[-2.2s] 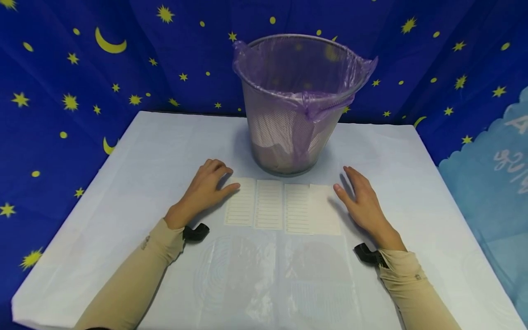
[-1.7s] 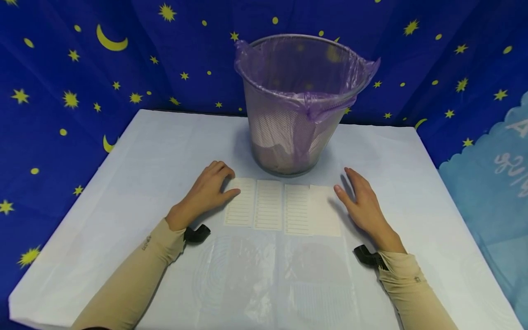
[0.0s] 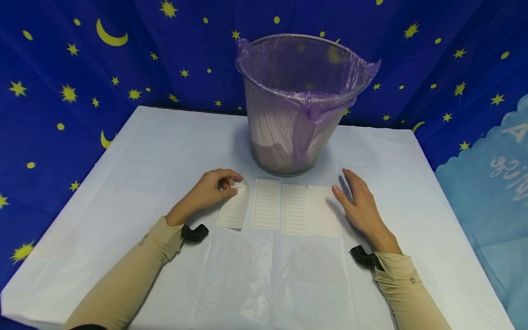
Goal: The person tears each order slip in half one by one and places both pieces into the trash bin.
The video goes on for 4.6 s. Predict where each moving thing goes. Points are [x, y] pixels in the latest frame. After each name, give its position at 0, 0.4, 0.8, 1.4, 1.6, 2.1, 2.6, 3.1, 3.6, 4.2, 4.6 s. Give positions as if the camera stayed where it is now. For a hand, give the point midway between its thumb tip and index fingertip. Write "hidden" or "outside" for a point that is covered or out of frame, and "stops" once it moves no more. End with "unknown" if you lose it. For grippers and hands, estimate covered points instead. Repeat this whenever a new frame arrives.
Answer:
white lined order slip: [234, 205] [233, 196] [226, 187] [230, 181] [236, 169] [239, 159] [260, 178] [281, 199] [288, 220] [281, 236] [280, 237]
left hand: [238, 186] [233, 175] [220, 166] [218, 165] [219, 165] [223, 169] [239, 186] [253, 208] [271, 219] [279, 230] [280, 229]

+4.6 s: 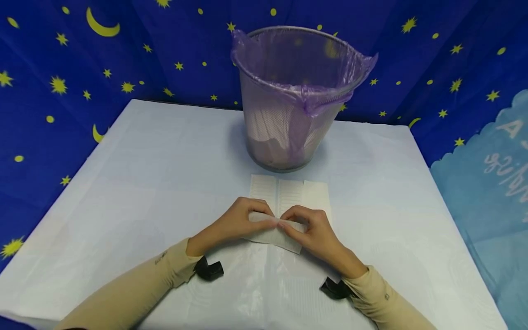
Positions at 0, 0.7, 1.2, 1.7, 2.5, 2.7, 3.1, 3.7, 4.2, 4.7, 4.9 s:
white lined order slip: [276, 233] [276, 236] [278, 229] [283, 205] [311, 128] [316, 118] [319, 80] [314, 50] [311, 35] [311, 31] [285, 55]
left hand: [275, 225] [276, 223] [276, 217] [284, 190] [313, 104] [320, 91] [323, 54] [317, 22] [314, 9] [303, 30] [300, 36]
right hand: [277, 225] [277, 225] [277, 218] [286, 191] [318, 107] [325, 94] [326, 56] [319, 21] [319, 6] outside outside

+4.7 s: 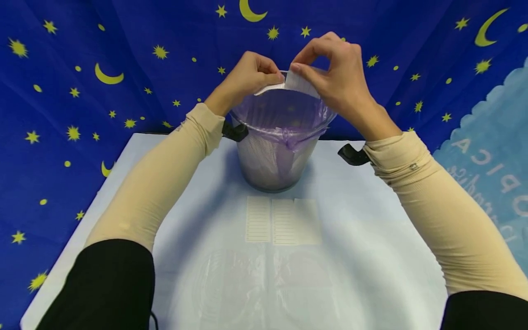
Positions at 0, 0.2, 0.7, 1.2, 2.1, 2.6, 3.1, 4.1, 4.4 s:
white lined order slip: [285, 84] [268, 98] [262, 101] [256, 104] [251, 105] [249, 104] hidden hidden hidden
torn half of white order slip: hidden [302, 90] [312, 95] [312, 103] [314, 107] [314, 108] hidden hidden hidden
left hand: [280, 80] [279, 83] [273, 85] [260, 86] [253, 87] [251, 86] [236, 76] [201, 93] [205, 113]
right hand: [292, 65] [292, 63] [304, 74] [309, 82] [313, 89] [313, 90] [327, 81] [366, 112] [358, 131]

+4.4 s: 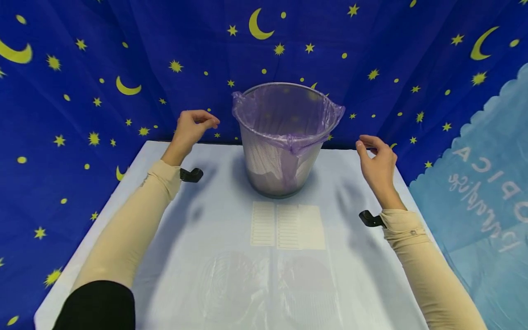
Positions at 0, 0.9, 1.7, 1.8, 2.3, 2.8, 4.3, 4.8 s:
left hand: [216, 121] [230, 161] [235, 176] [235, 176] [235, 177] [237, 178] [250, 188] [250, 188]
right hand: [359, 138] [340, 176] [334, 187] stops

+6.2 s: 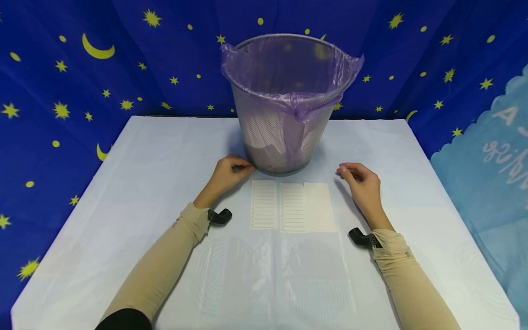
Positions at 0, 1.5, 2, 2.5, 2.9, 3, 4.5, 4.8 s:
white lined order slip: [265, 204] [264, 188] [265, 178] [271, 181] [279, 189] [280, 190] [294, 195] [296, 195]
left hand: [250, 169] [251, 172] [247, 164] [252, 167] [261, 174] [263, 174] [272, 186] [273, 189]
right hand: [340, 167] [339, 168] [338, 168] [333, 170] [314, 179] [311, 181] [299, 191] [301, 189]

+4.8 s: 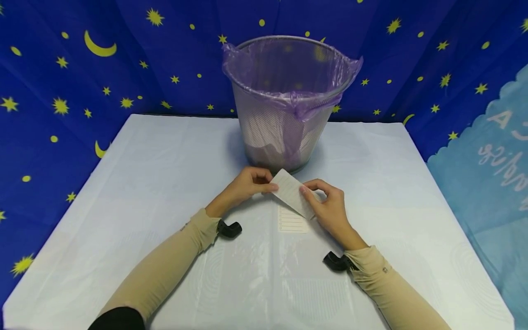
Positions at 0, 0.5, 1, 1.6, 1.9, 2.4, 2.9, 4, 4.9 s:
white lined order slip: [295, 194] [296, 195] [290, 205] [287, 213] [286, 212] [286, 212] [287, 213] [285, 194] [296, 167]
left hand: [272, 189] [275, 195] [280, 197] [283, 201] [282, 199] [282, 200] [283, 201] [282, 179] [292, 148]
right hand: [299, 189] [300, 188] [292, 198] [285, 205] [286, 203] [287, 202] [287, 203] [286, 182] [297, 152]

